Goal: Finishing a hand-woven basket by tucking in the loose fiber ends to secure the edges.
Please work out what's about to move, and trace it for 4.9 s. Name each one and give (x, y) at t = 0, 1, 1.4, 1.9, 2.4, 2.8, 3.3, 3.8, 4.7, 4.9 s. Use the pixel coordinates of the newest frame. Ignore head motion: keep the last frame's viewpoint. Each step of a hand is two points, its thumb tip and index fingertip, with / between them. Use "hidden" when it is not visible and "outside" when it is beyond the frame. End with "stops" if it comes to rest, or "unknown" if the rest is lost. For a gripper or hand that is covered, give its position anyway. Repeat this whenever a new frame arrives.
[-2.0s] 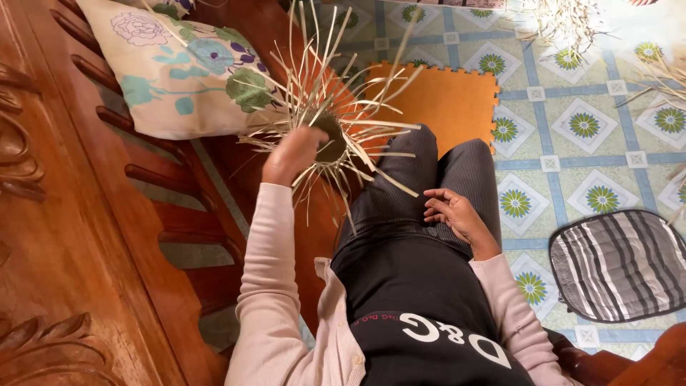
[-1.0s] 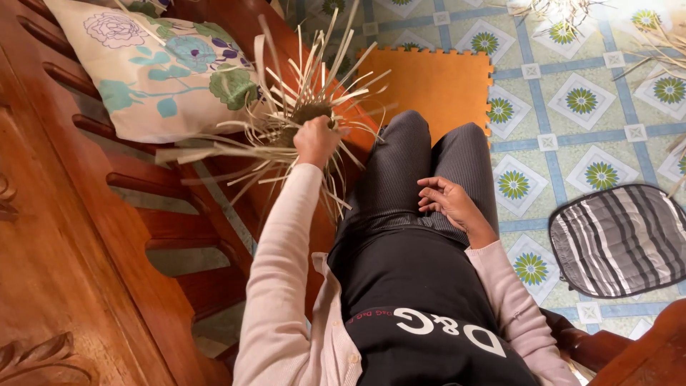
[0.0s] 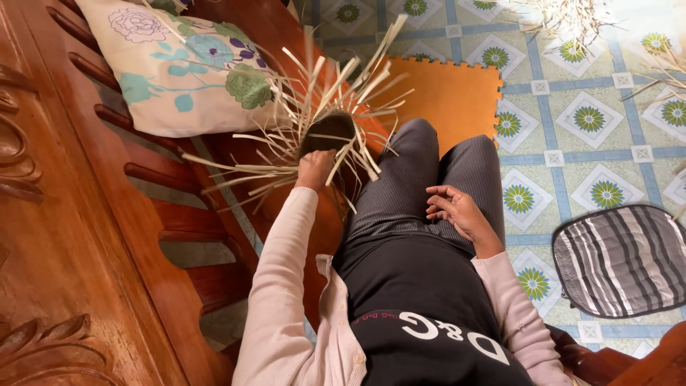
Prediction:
woven straw basket with loose fiber ends: (326, 134) (327, 122) (332, 117) (409, 140) (486, 133) (459, 168) (433, 185) (431, 182) (436, 187) (434, 189)
left hand: (329, 158)/(334, 156) (328, 130)/(325, 118) (337, 121)/(340, 99) (372, 137)/(372, 113) (436, 122)/(440, 80) (420, 182)/(416, 171) (405, 183)/(405, 134) (435, 183)/(403, 131) (431, 164)/(432, 144) (435, 163)/(434, 151)
right hand: (430, 197)/(427, 189) (429, 197)/(426, 190) (433, 195)/(427, 188) (469, 189)/(490, 145) (477, 218)/(595, 166) (511, 159)/(506, 128) (442, 202)/(466, 143) (435, 186)/(466, 141) (436, 168)/(444, 149) (437, 160)/(439, 154)

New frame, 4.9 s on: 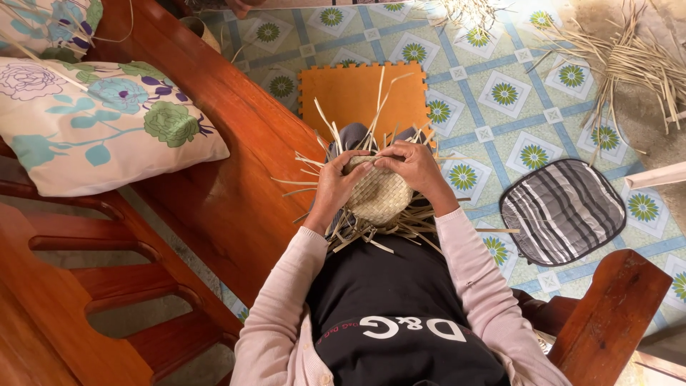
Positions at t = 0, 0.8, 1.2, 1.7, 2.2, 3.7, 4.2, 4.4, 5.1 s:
woven straw basket with loose fiber ends: (376, 190) (376, 183) (370, 181) (366, 177) (382, 155) (373, 184) (371, 178) (374, 176) (376, 173)
left hand: (371, 165)/(368, 154) (358, 155)/(350, 130) (352, 166)/(329, 141) (350, 155)/(345, 133) (356, 172)/(338, 142) (367, 163)/(362, 149) (350, 144)/(353, 127) (344, 143)/(344, 122) (346, 146)/(338, 119)
right hand: (372, 163)/(373, 156) (396, 151)/(394, 136) (380, 172)/(395, 139) (360, 215)/(397, 150) (436, 154)/(433, 117) (382, 149)/(375, 135) (384, 154)/(395, 128) (418, 145)/(409, 127) (420, 149)/(405, 127)

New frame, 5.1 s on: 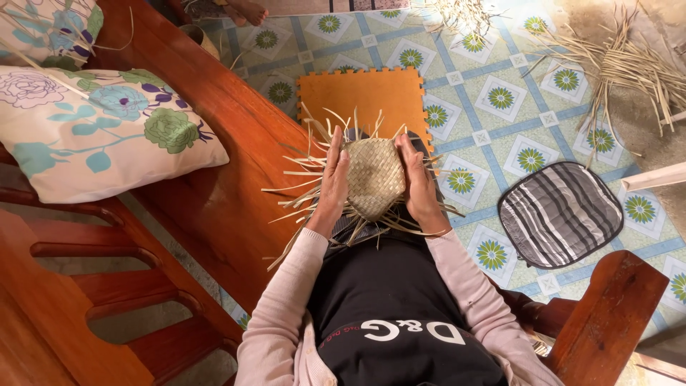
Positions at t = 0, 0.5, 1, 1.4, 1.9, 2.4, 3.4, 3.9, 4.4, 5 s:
woven straw basket with loose fiber ends: (374, 178) (368, 179) (366, 180) (367, 177) (369, 177) (372, 177) (391, 151) (402, 192) (392, 203) (393, 206)
left hand: (345, 152)/(336, 125) (352, 161)/(341, 130) (349, 152)/(342, 130) (327, 150)/(333, 128) (345, 159)/(338, 133) (347, 160)/(335, 133) (364, 178)/(346, 141) (395, 229)/(380, 202) (389, 192)/(384, 160) (388, 190)/(385, 171)
right hand: (417, 154)/(403, 132) (386, 159)/(393, 132) (383, 159)/(392, 134) (413, 153)/(398, 127) (388, 156)/(393, 126) (407, 148)/(408, 127) (435, 130)/(434, 107) (410, 151)/(400, 139) (402, 154)/(393, 148) (393, 200)/(393, 170)

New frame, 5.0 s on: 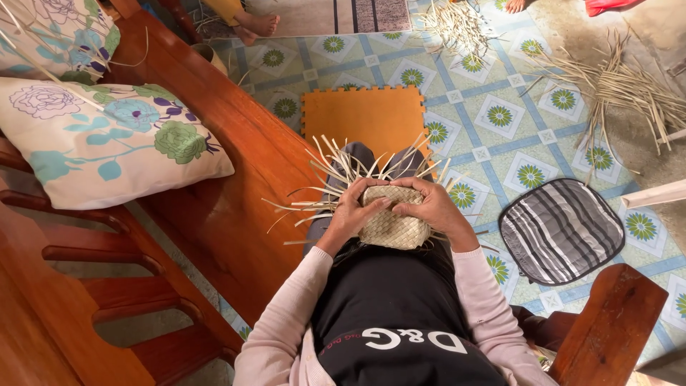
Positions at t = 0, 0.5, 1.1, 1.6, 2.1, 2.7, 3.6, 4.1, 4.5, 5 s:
woven straw basket with loose fiber ends: (392, 216) (393, 216) (391, 217) (391, 219) (389, 208) (400, 198) (378, 166) (376, 180) (366, 176) (387, 165)
left hand: (388, 200)/(385, 182) (388, 197)/(385, 182) (392, 195)/(389, 187) (392, 192)/(391, 187) (369, 177)/(376, 169) (383, 195)/(365, 162) (361, 177)/(343, 139) (356, 181)/(347, 172) (334, 171)/(332, 154) (363, 205)/(346, 171)
right hand: (392, 209)/(392, 180) (395, 215)/(394, 184) (398, 195)/(394, 187) (397, 190)/(389, 192) (401, 204)/(419, 173) (403, 171)/(393, 135) (401, 192)/(420, 158) (410, 175)/(416, 141) (386, 195)/(424, 159) (425, 197)/(449, 159)

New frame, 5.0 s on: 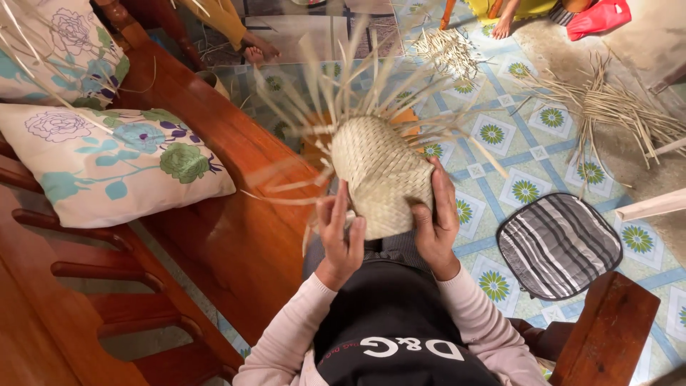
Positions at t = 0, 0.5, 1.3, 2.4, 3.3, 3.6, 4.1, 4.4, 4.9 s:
woven straw basket with loose fiber ends: (381, 177) (372, 191) (370, 199) (348, 230) (374, 241) (366, 243) (318, 203) (260, 175) (206, 177)
left hand: (359, 216)/(342, 184) (345, 196)/(345, 169) (334, 177)/(352, 181) (313, 238)/(334, 197) (343, 245)/(373, 195) (339, 245)/(360, 195) (291, 222)/(301, 199) (253, 201)/(225, 188) (225, 188)/(160, 204)
right hand: (416, 206)/(437, 170) (410, 193)/(405, 164) (394, 191)/(388, 170) (555, 169)/(547, 170) (410, 220)/(395, 218) (410, 203)/(389, 198) (516, 155)/(507, 142) (437, 176)/(431, 172) (375, 229)/(372, 219)

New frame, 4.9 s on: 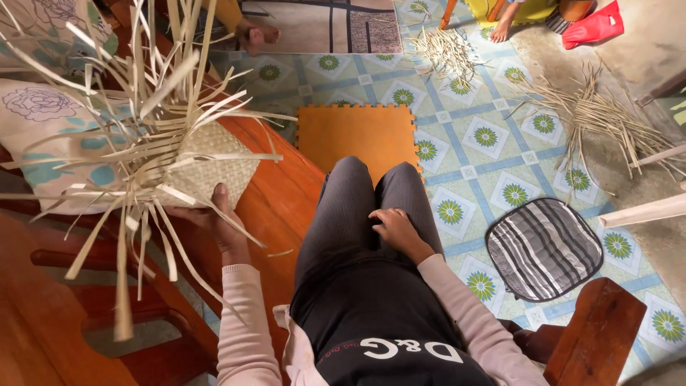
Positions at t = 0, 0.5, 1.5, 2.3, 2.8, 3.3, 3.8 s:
woven straw basket with loose fiber ends: (206, 166) (223, 186) (280, 159) (307, 166) (289, 181) (295, 170) (299, 166)
left hand: (225, 178)/(155, 192) (247, 200)/(215, 205) (240, 161)/(244, 146) (300, 196)/(297, 177) (308, 230)/(306, 214) (287, 148)/(292, 144) (344, 165)/(323, 142)
right hand: (373, 227)/(370, 217) (374, 225)/(371, 217) (376, 225)/(372, 218) (394, 182)/(391, 177) (334, 194)/(333, 161) (355, 192)/(347, 182) (354, 196)/(350, 190)

